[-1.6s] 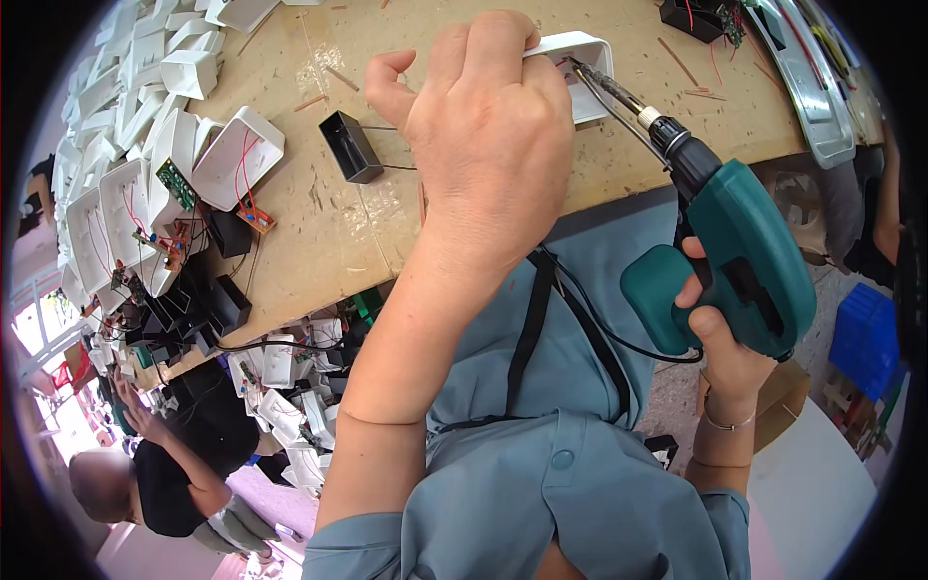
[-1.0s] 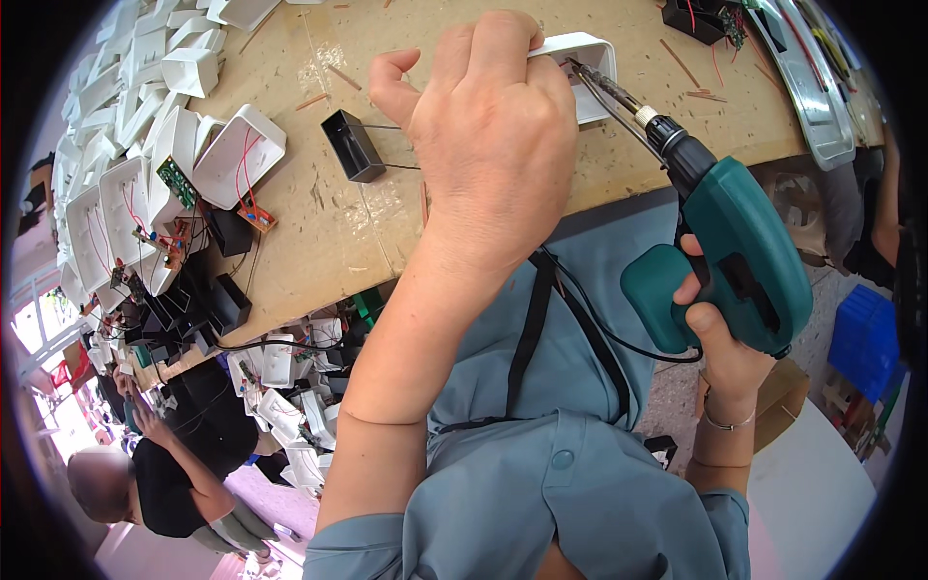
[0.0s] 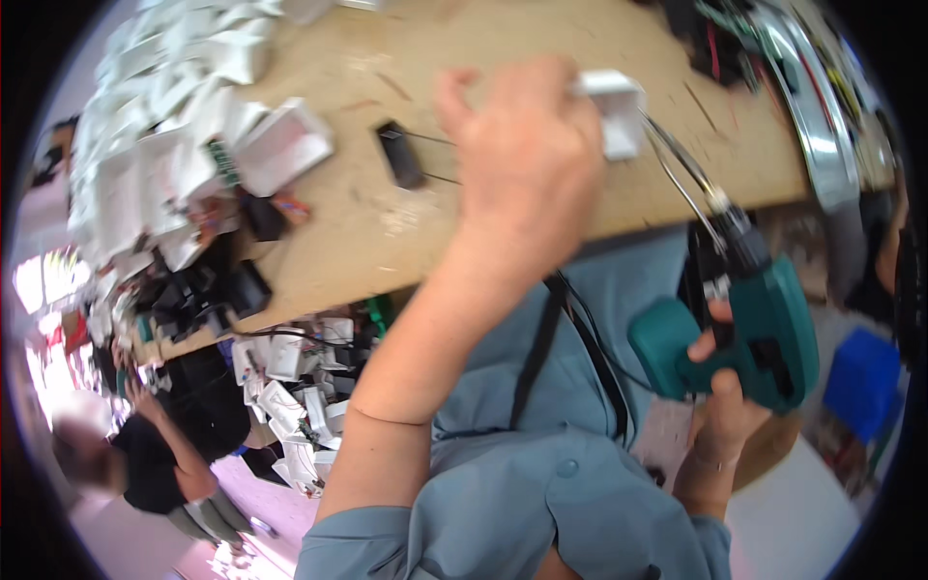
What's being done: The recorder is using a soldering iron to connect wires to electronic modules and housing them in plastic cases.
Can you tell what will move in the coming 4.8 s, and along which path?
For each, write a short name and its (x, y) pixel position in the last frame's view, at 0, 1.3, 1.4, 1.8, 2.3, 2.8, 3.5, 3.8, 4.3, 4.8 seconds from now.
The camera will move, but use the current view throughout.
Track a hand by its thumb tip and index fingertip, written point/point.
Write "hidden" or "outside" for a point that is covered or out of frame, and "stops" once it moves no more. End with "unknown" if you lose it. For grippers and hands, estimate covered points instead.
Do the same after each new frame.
green soldering gun: (761, 322) (776, 315) (778, 317) (777, 301) (781, 301) (797, 336) (812, 312) stops
white plastic case: (602, 113) (109, 198) (104, 198) (92, 214) stops
black wired module: (400, 154) (196, 274) (192, 272) hidden hidden hidden hidden hidden hidden hidden
white plastic case: hidden hidden hidden outside outside (611, 135) (624, 141) stops
black wired module: hidden hidden hidden hidden hidden hidden outside (590, 11) (389, 20) hidden
left hand: (578, 127)/(576, 111) (111, 195)/(95, 211) (105, 195)/(83, 217) outside outside (592, 197)/(613, 177) outside (589, 19)/outside (444, 11)/outside (449, 155)/(433, 77)
right hand: (723, 382)/(744, 298) (749, 358)/(770, 286) (748, 357)/(770, 285) (748, 348)/(769, 273) (753, 341)/(770, 273) (772, 374)/(789, 307) (793, 337)/(801, 293) (792, 336)/(800, 292) (790, 360)/(807, 295) (782, 363)/(803, 284)

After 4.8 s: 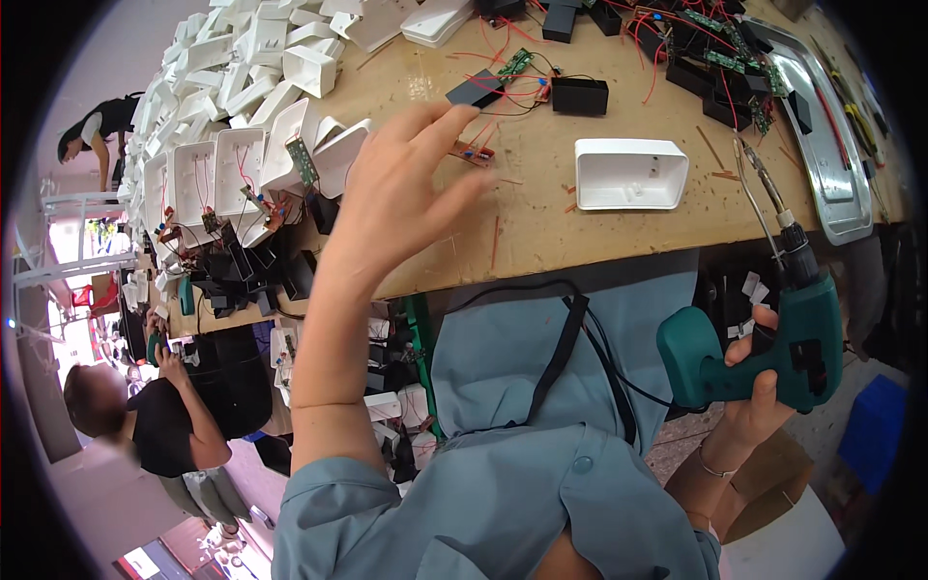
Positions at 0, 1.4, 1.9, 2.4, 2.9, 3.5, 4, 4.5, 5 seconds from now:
green soldering gun: (802, 333) (786, 336) (786, 343) (785, 344) (779, 338) (779, 339) (784, 344) (776, 378) (755, 370)
black wired module: hidden (405, 180) (402, 178) (405, 179) (412, 183) (413, 185) (431, 185) (454, 196) (475, 201)
left hand: (482, 180)/(472, 115) (523, 186)/(531, 167) (493, 177)/(528, 151) (524, 192)/(527, 182) (530, 207)/(534, 202) (534, 213)/(540, 206) (580, 236)/(591, 220) (621, 218)/(624, 211) (657, 192)/(659, 184)
right hand: (770, 376)/(796, 305) (747, 392)/(782, 304) (742, 396)/(777, 306) (739, 397)/(773, 308) (735, 397)/(765, 303) (737, 396)/(767, 304) (742, 399)/(777, 308) (734, 422)/(766, 345) (717, 409)/(750, 340)

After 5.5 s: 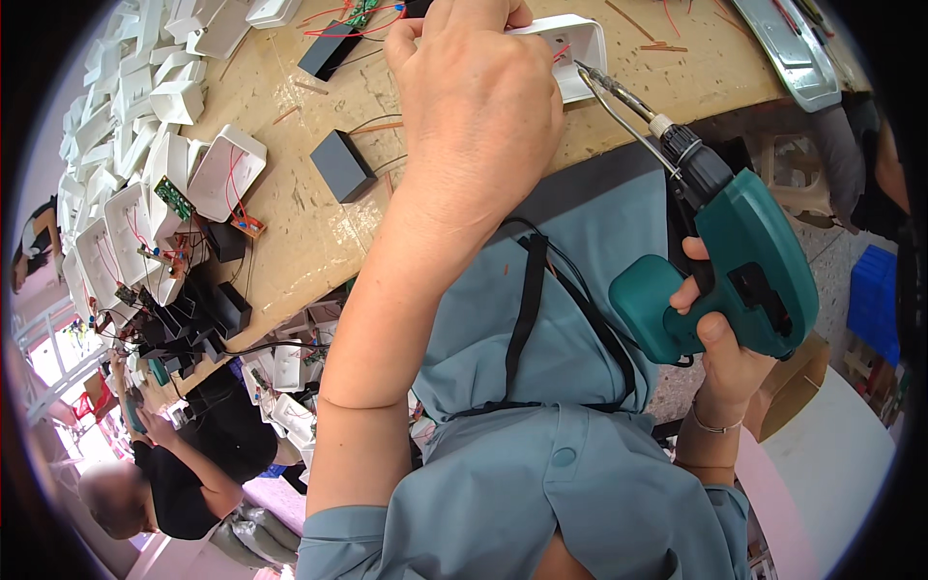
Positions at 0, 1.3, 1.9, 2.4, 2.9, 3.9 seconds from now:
green soldering gun: (747, 254) (726, 230) (726, 235) (733, 244) (739, 252) (781, 285)
right hand: (705, 317)/(727, 226) (678, 291)/(706, 232) (675, 297)/(712, 219) unknown

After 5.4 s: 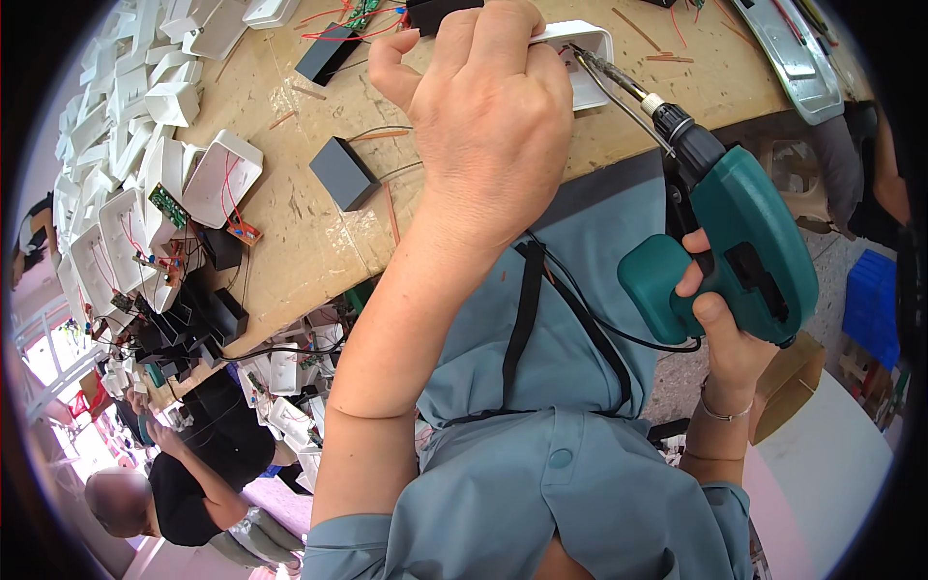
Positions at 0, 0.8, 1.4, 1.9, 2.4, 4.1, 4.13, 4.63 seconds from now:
green soldering gun: (748, 236) (742, 231) (742, 231) (746, 237) (746, 236) (754, 265) (751, 261) (745, 232)
right hand: (701, 296)/(721, 216) (687, 289)/(716, 227) (685, 293)/(719, 217) (691, 299)/(726, 215) (691, 298)/(724, 216) (702, 327)/(730, 232) (700, 322)/(729, 230) (690, 292)/(722, 210)

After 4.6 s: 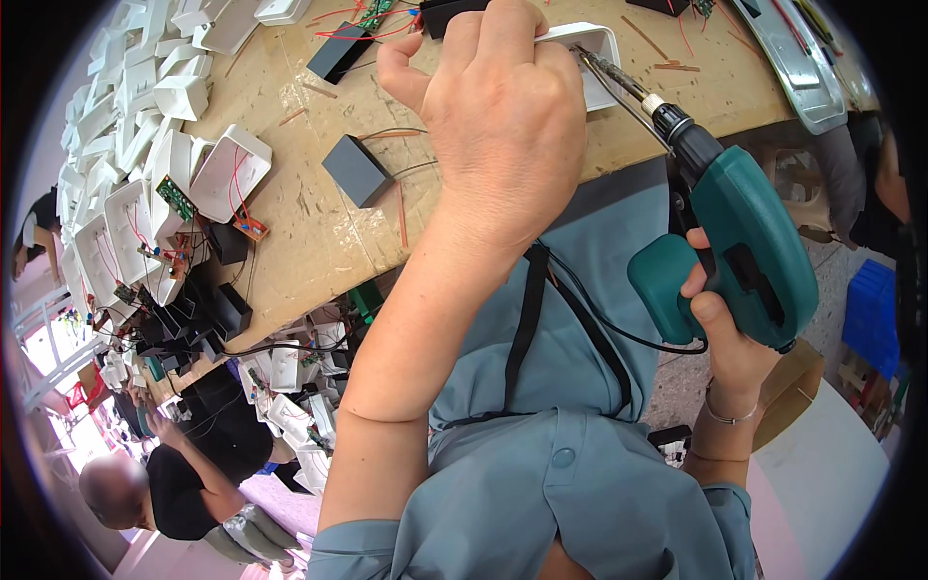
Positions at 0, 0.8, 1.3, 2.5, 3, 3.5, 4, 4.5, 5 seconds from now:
green soldering gun: (747, 239) (743, 241) (764, 269) (706, 99) (709, 96) (736, 136) (769, 164) (757, 156) (755, 158)
white plastic case: (568, 67) (569, 68) (566, 66) (564, 60) (561, 53) (563, 80) (34, 344) (75, 269) (82, 276)
black wired module: (357, 171) (357, 171) (357, 171) (357, 171) (357, 171) (367, 172) (203, 304) (175, 312) (177, 317)
left hand: (562, 32)/(563, 47) (561, 39)/(558, 52) (569, 36)/(562, 52) (571, 48)/(563, 45) (542, 47)/(534, 41) (546, 119)/(530, 34) (44, 359)/(33, 337) (75, 271)/(78, 271) (75, 282)/(75, 289)
right hand: (693, 297)/(725, 217) (693, 298)/(728, 220) (708, 322)/(738, 233) (759, 121)/(653, 59) (764, 113)/(653, 52) (770, 164)/(701, 84) (784, 203)/(732, 124) (767, 194)/(714, 120) (764, 196)/(709, 128)

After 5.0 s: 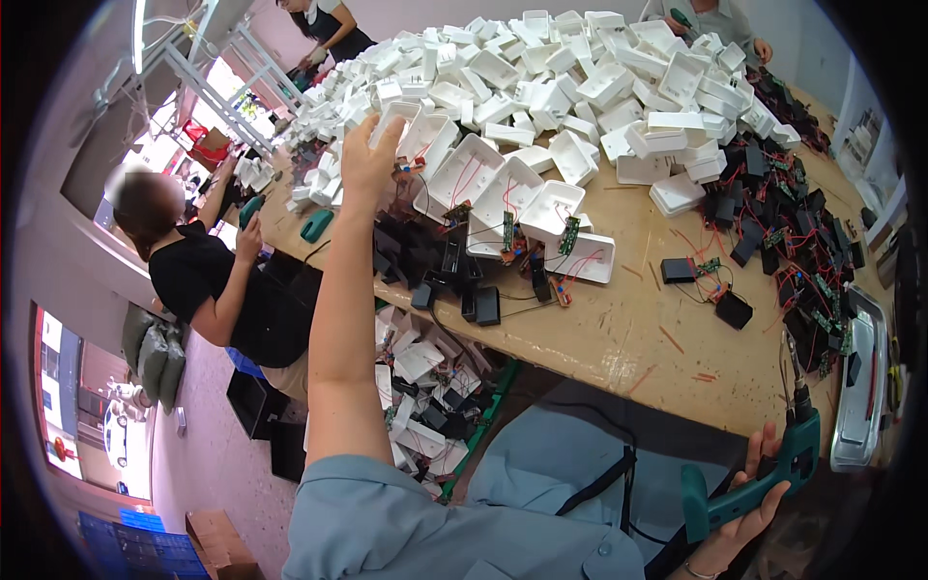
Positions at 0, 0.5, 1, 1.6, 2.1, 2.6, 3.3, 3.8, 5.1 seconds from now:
green soldering gun: (790, 457) (789, 456) (790, 475) (786, 474) (785, 482) (788, 481) (788, 468) (788, 473) (783, 468)
white plastic case: (394, 125) (406, 130) (423, 139) stops
black wired module with green board: (708, 281) (708, 281) (708, 281) (708, 281) (708, 281) (718, 284) (686, 223) (665, 275) (646, 286)
white plastic case: (674, 128) (674, 128) (676, 125) (680, 309) (720, 348) stops
left hand: (396, 122)/(374, 118) (538, 122)/(524, 92) (671, 144)/(649, 137) (692, 342)/(687, 319) (729, 406)/(745, 364) (732, 291)/(742, 271) (684, 144)/(689, 147) (660, 278)/(692, 248) (661, 289)/(663, 283)
right hand: (783, 477)/(780, 433) (784, 480)/(780, 434) (781, 498)/(783, 451) (777, 504)/(777, 452) (773, 515)/(775, 461) (775, 517)/(777, 462) (777, 504)/(776, 449) (777, 507)/(774, 453) (776, 500)/(769, 445)

